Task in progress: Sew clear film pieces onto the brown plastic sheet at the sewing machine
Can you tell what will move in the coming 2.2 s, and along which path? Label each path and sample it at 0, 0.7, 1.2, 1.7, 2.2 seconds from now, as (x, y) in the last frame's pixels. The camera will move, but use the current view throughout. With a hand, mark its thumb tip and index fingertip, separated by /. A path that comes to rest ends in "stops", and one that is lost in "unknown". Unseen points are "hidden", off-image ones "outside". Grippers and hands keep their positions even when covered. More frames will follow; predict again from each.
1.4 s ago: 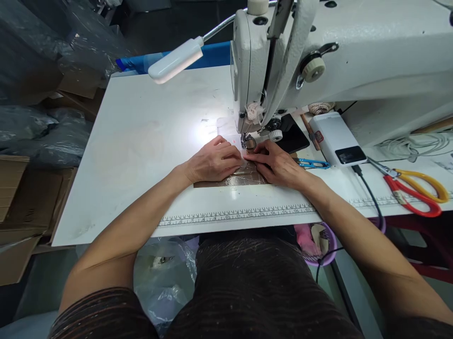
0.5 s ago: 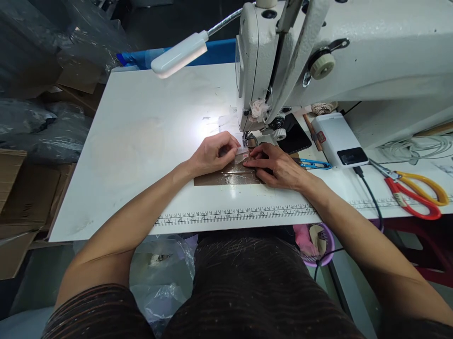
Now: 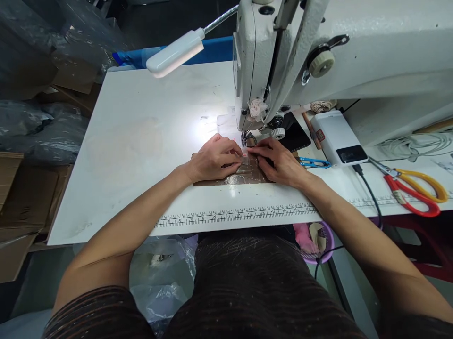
translucent white film piece: (232, 137) (231, 137) (230, 136) (229, 133) (229, 129)
left hand: (239, 163)/(240, 166) (236, 170)/(240, 168) (236, 167)/(241, 159) (235, 166)/(243, 153) (236, 162)/(242, 148)
right hand: (260, 160)/(245, 153) (255, 163)/(241, 156) (252, 164)/(240, 156) (256, 159)/(245, 151) (261, 140)/(258, 150)

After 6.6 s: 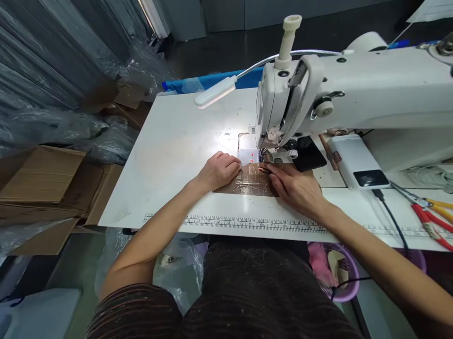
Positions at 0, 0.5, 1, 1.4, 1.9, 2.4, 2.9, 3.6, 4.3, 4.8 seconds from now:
translucent white film piece: (245, 158) (244, 162) (247, 171) (243, 184) (238, 194) (246, 182) (247, 182) (241, 182) stops
blue thread snips: (265, 170) (259, 164) (261, 162) (263, 166) (258, 176) (263, 178) (261, 179) (267, 184) (270, 187) (269, 189)
left hand: (240, 167)/(237, 171) (244, 174)/(240, 175) (249, 183)/(246, 184) (271, 234)/(268, 219) (256, 228)/(254, 223) (250, 204)/(257, 173) (257, 197)/(248, 176) (253, 199)/(257, 176) (244, 206)/(256, 178) (244, 213)/(257, 180)
right hand: (273, 177)/(267, 167) (267, 170)/(262, 161) (264, 167)/(263, 161) (265, 162)/(278, 180) (259, 176)/(270, 189) (262, 177)/(273, 192) (259, 176)/(275, 191) (267, 177)/(278, 197) (271, 184)/(278, 198) (270, 184)/(274, 200)

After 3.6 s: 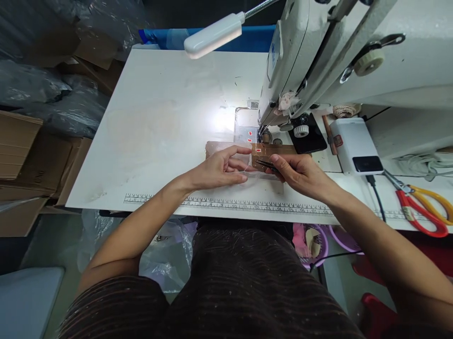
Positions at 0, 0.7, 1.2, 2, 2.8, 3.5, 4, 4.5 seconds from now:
blue thread snips: (268, 165) (269, 169) (267, 171) (258, 179) (304, 162) stops
left hand: (251, 181)/(255, 157) (241, 188)/(254, 159) (240, 196)/(255, 161) (253, 192)/(259, 172) (251, 148)/(253, 141) (248, 131)/(247, 136) (236, 117)/(239, 120) (242, 133)/(241, 136)
right hand: (269, 157)/(276, 180) (271, 166)/(275, 181) (271, 166)/(271, 183) (259, 176)/(269, 193) (265, 178)/(254, 173) unknown

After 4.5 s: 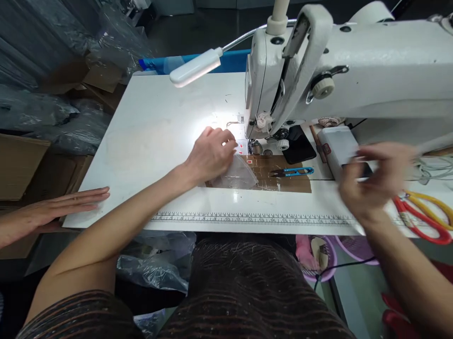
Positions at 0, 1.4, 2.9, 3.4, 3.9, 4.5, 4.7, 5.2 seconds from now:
translucent white film piece: (235, 172) (237, 156) (200, 174) (225, 174) (229, 174) (235, 160) stops
left hand: (232, 147)/(232, 150) (241, 152)/(245, 153) (204, 182)/(191, 179) (247, 198)/(242, 186) (234, 168)/(243, 168) (240, 165)/(237, 156) stops
right hand: (328, 167)/(317, 154) (254, 166)/(250, 157) unknown

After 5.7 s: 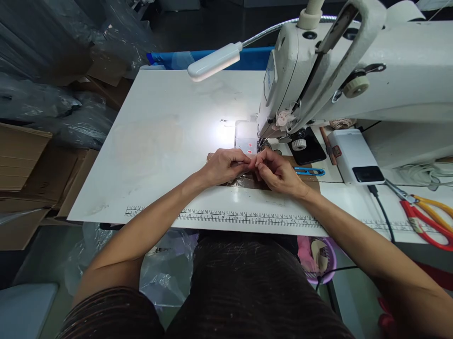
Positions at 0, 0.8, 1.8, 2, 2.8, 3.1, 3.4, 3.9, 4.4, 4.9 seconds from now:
translucent white film piece: (246, 164) (249, 164) (248, 172) (247, 174) (229, 179) (229, 173) (241, 171) (237, 164) (238, 164) (235, 168)
left hand: (250, 167)/(252, 170) (242, 172)/(240, 171) (228, 172)/(234, 177) (234, 171)/(235, 176) (249, 232)/(252, 215) (231, 180)/(229, 169) (239, 163)/(234, 165) (240, 147)/(241, 142) (253, 177)/(262, 162) (250, 195)/(247, 191)
right hand: (255, 168)/(257, 170) (272, 173)/(271, 170) (262, 171)/(265, 177) (253, 190)/(255, 195) (286, 163)/(282, 167) (275, 172)/(271, 174) (248, 190)/(255, 173) (265, 169)/(267, 175) (258, 236)/(261, 248) (286, 249)/(294, 262)

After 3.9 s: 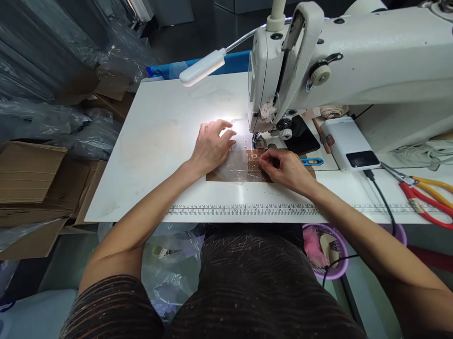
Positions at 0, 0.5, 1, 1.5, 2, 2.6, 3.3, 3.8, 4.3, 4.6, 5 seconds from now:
translucent white film piece: (234, 160) (235, 160) (232, 163) (234, 163) (235, 162) (242, 159) stops
left hand: (235, 143)/(236, 139) (250, 171)/(258, 156) (247, 187)/(245, 184) (248, 193)/(247, 191) (243, 187)/(244, 187) (241, 164)/(242, 159) (250, 156)/(249, 150) (249, 158)/(253, 147) stops
right hand: (260, 161)/(263, 167) (254, 222)/(259, 234) (288, 239)/(297, 251) (260, 163)/(248, 161) (263, 164)/(249, 159) (261, 172)/(248, 172) (264, 166)/(250, 163) stops

